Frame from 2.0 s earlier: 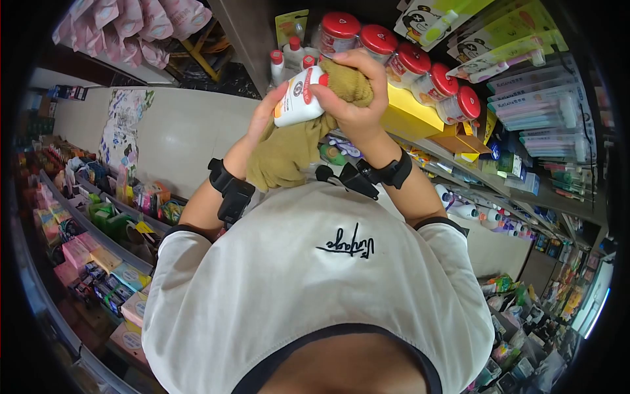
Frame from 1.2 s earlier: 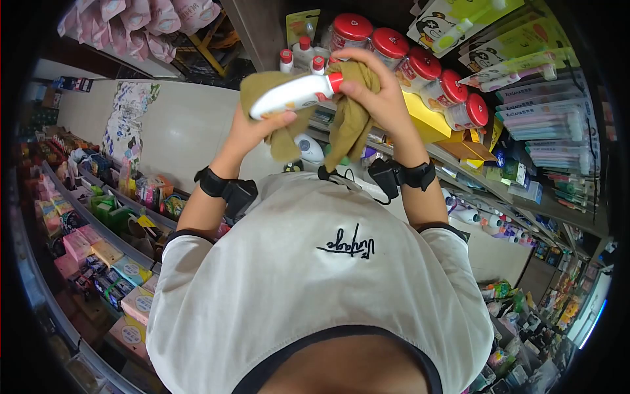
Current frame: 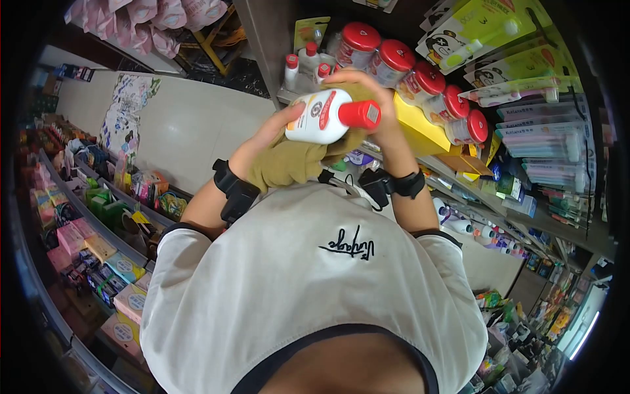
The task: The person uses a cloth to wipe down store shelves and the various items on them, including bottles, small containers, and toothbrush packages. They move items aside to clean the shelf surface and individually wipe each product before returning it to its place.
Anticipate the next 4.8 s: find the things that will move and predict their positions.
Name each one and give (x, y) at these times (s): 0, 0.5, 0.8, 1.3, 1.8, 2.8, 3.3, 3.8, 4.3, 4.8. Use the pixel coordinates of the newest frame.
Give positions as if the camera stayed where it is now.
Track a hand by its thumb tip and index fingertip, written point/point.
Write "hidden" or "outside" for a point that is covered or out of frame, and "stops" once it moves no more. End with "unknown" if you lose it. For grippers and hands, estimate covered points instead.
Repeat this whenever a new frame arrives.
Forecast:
white bottle with red cap: (325, 116) (326, 122) (293, 112) (315, 87) (309, 68) (298, 67) hidden hidden hidden hidden
white bottle with red cap: (291, 72) (291, 72) (291, 72) (291, 72) (291, 72) (291, 72) (291, 72) (289, 75) (293, 60) (310, 70)
olive-yellow cloth: (285, 163) (287, 164) (268, 155) (277, 139) (251, 144) (251, 145) (252, 149) (267, 129) (287, 99) (279, 106)
olive-yellow cloth: (352, 123) (339, 149) (329, 145) (331, 133) (333, 111) (321, 99) (321, 99) (321, 102) (318, 98) (340, 109)
left hand: (296, 101)/(325, 107) (303, 107)/(323, 113) (281, 115)/(293, 116) (285, 115)/(290, 114) (249, 126)/(256, 124) (249, 131)/(256, 128) (246, 134)/(255, 130) (267, 119)/(274, 113) (293, 91)/(288, 64) (275, 90)/(281, 79)
right hand: (344, 120)/(329, 79) (319, 104)/(309, 102) (311, 137)/(308, 106) (319, 96)/(325, 74) (307, 78)/(313, 58) (300, 64)/(313, 57) (303, 61)/(315, 57) (296, 67)/(306, 61) (296, 67)/(308, 59) (339, 65)/(344, 49)

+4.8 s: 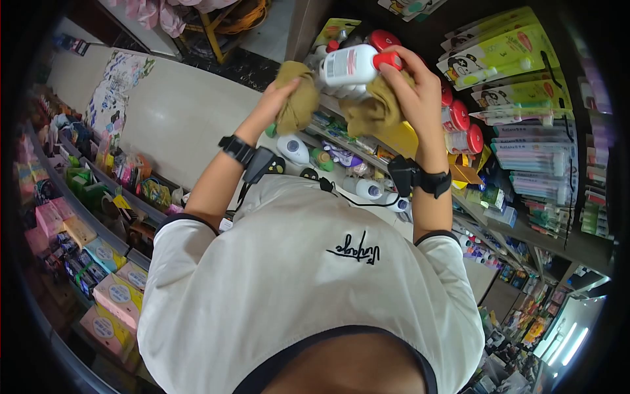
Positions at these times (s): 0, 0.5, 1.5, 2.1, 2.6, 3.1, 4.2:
white bottle with red cap: (352, 66) (325, 124) (335, 164) (357, 145) (351, 125) (353, 118) (334, 96)
olive-yellow cloth: (297, 97) (321, 158) (318, 129) (319, 160) (324, 111) (317, 103) (315, 72)
olive-yellow cloth: (374, 106) (371, 133) (370, 131) (381, 181) (390, 117) (389, 121) (345, 121)
left hand: (298, 80)/(302, 71) (323, 116)/(343, 107) (346, 166)/(349, 131) (333, 146)/(355, 128) (357, 142)/(347, 105) (348, 126)/(342, 100) (336, 70)/(334, 76)
right hand: (382, 67)/(385, 53) (365, 91)/(356, 77) (348, 128)/(356, 109) (406, 112)/(423, 106) (378, 104)/(400, 93) (410, 104)/(396, 84) (338, 110)/(342, 88)

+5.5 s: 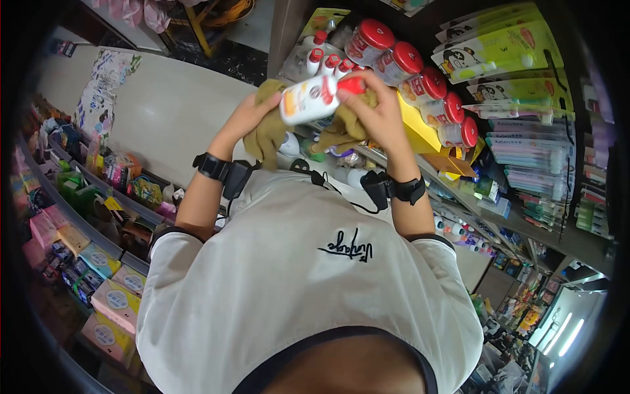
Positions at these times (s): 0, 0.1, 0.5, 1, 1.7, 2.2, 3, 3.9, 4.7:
white bottle with red cap: (314, 99) (322, 75) (310, 54) (308, 57) (303, 65) stops
olive-yellow cloth: (267, 128) (276, 111) (285, 91) (284, 81) (266, 100) (277, 93) (279, 102) (280, 100) (282, 120)
olive-yellow cloth: (346, 126) (342, 112) (339, 74) (330, 74) (319, 83) (340, 92) (311, 121) (351, 135) (355, 103)
left hand: (284, 107)/(286, 98) (286, 98)/(289, 71) (286, 87)/(297, 67) (281, 81)/(292, 65) (281, 84)/(293, 71) (278, 88)/(292, 66) (276, 100)/(292, 79) (269, 105)/(281, 89) (278, 114)/(290, 101)
right hand: (336, 101)/(339, 83) (343, 73)/(352, 62) (318, 41)/(333, 32) (316, 54)/(330, 39) (304, 69)/(315, 57) (330, 64)/(346, 52) (310, 113)/(317, 99) (321, 107)/(326, 104) (354, 116)/(359, 105)

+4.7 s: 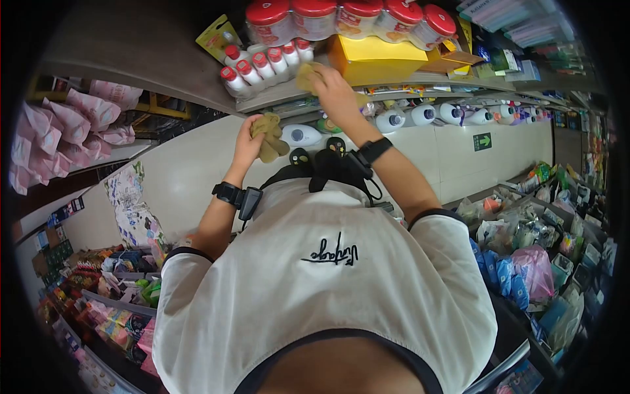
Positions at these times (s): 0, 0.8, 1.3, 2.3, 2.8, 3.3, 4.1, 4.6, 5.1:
olive-yellow cloth: (269, 137) (279, 138) (381, 119) (378, 139) (372, 150) (358, 106) (256, 117) (357, 99) (382, 102)
olive-yellow cloth: (310, 79) (395, 107) (422, 92) (452, 99) (447, 110) (401, 92) (466, 92) (415, 90) (426, 91)
left hand: (261, 135)/(262, 117) (268, 128)/(267, 116) (373, 107)/(369, 99) (375, 132)/(371, 123) (370, 144)/(368, 133) (347, 104)/(349, 99) (245, 112)/(242, 105) (348, 88)/(349, 81) (376, 90)/(378, 87)
right hand: (318, 90)/(315, 77) (403, 99)/(399, 87) (424, 87)/(423, 74) (423, 86)/(420, 75) (455, 109)/(454, 101) (407, 99)/(408, 88) (477, 88)/(476, 83) (423, 85)/(423, 80) (436, 85)/(438, 82)

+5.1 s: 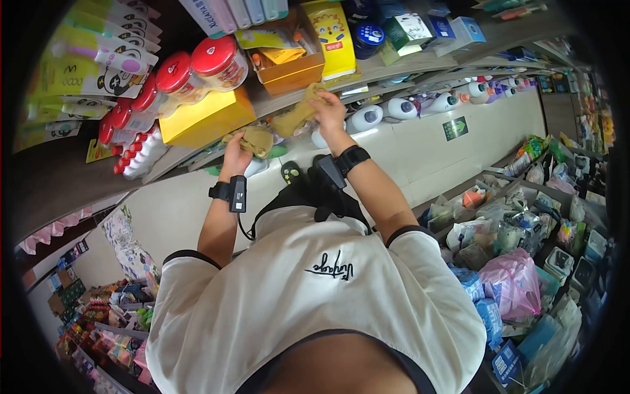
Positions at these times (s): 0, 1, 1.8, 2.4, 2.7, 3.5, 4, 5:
olive-yellow cloth: (256, 141) (386, 95) (410, 82) (373, 69) (381, 61) (365, 55) (404, 65) (459, 95)
olive-yellow cloth: (297, 113) (448, 65) (444, 31) (412, 27) (413, 26) (413, 26) (416, 30) (473, 96)
round blue jar: hidden (361, 8) (361, 8) (361, 8) (361, 8) (361, 9) (401, 26) (470, 81)
left hand: (244, 131)/(249, 126) (375, 84)/(376, 81) (411, 69)/(395, 54) (385, 49)/(354, 27) (392, 24)/(359, 18) (371, 16)/(339, 4) (407, 45)/(387, 10) (466, 102)/(466, 56)
right hand: (309, 102)/(315, 95) (451, 62)/(453, 65) (441, 33)/(442, 23) (411, 44)/(416, 26) (412, 43)/(417, 28) (411, 43)/(418, 29) (420, 42)/(422, 29) (466, 45)/(467, 37)

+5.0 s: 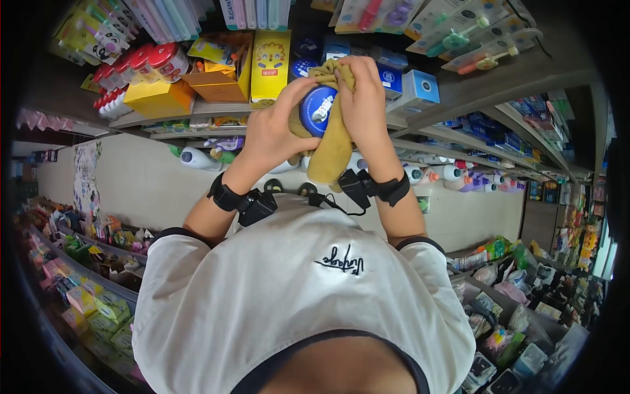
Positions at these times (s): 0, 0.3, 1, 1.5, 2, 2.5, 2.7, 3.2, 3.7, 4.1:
olive-yellow cloth: (298, 123) (287, 146) (282, 140) (268, 137) (277, 148) (264, 134) (271, 146) (272, 135) (264, 152) (274, 134)
olive-yellow cloth: (334, 133) (361, 105) (303, 88) (313, 101) (309, 162) (311, 114) (299, 91) (314, 110) (297, 109) (324, 112)
round blue jar: (319, 110) (308, 112) (304, 125) (297, 126) (307, 118) (269, 82) (274, 99) (292, 89) (278, 110) (307, 97)
left hand: (320, 137)/(312, 80) (311, 141)/(286, 78) (312, 147)/(280, 73) (299, 146)/(264, 73) (310, 151)/(290, 80) (272, 102)/(256, 67) (276, 113)/(275, 78) (287, 119)/(272, 76) (284, 135)/(279, 86) (294, 128)/(277, 82)
right hand: (341, 75)/(342, 65) (385, 62)/(392, 55) (305, 84)/(313, 67) (315, 92)/(308, 83) (315, 89)/(298, 84) (317, 91)/(311, 88) (293, 90)/(297, 71) (311, 69)/(304, 60) (285, 107)/(285, 88) (327, 82)/(327, 69)

